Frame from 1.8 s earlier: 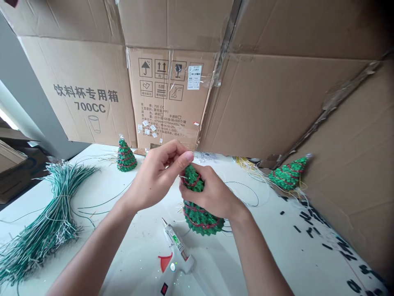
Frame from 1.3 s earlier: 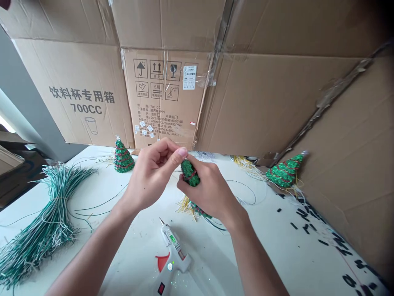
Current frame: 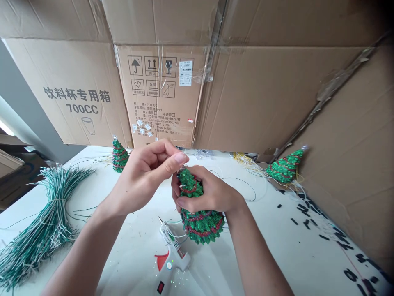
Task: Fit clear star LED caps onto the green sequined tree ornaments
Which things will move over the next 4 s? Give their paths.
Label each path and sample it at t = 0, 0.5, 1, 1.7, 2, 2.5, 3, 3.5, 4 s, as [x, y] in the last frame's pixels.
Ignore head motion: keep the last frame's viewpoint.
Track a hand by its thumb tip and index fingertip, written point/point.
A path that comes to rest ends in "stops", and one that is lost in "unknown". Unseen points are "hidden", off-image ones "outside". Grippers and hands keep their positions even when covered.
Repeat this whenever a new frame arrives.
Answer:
green sequined tree ornament: [198, 209] [198, 200] [188, 175] [197, 189] [210, 217] [196, 178] [186, 189] [165, 181] [160, 192]
clear star LED cap with wire: [182, 164] [181, 160] [176, 151] [178, 156] [190, 171] [127, 137] [138, 139] [151, 143] [153, 150]
left hand: [188, 153]/[179, 167] [186, 151]/[177, 166] [176, 143]/[169, 158] [179, 144]/[173, 159] [191, 153]/[184, 168] [136, 118]/[134, 135] [141, 118]/[137, 135] [148, 129]/[147, 142] [154, 138]/[153, 148]
right hand: [179, 202]/[180, 194] [178, 193]/[180, 187] [180, 174]/[181, 171] [183, 184]/[187, 181] [189, 218]/[190, 204] [190, 178]/[192, 174] [172, 181]/[178, 179] [161, 170]/[168, 171] [154, 185]/[160, 184]

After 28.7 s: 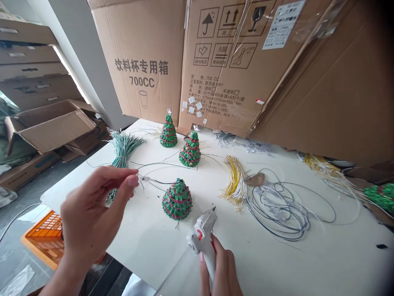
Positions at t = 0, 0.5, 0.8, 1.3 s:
clear star LED cap with wire: [141, 179] [162, 158] [165, 153] [180, 151]
white hot glue gun: hidden [195, 231] [197, 235] [203, 250]
left hand: [138, 179]/[135, 175] [159, 159]/[162, 157] [156, 160]/[164, 155] [177, 156]/[185, 149]

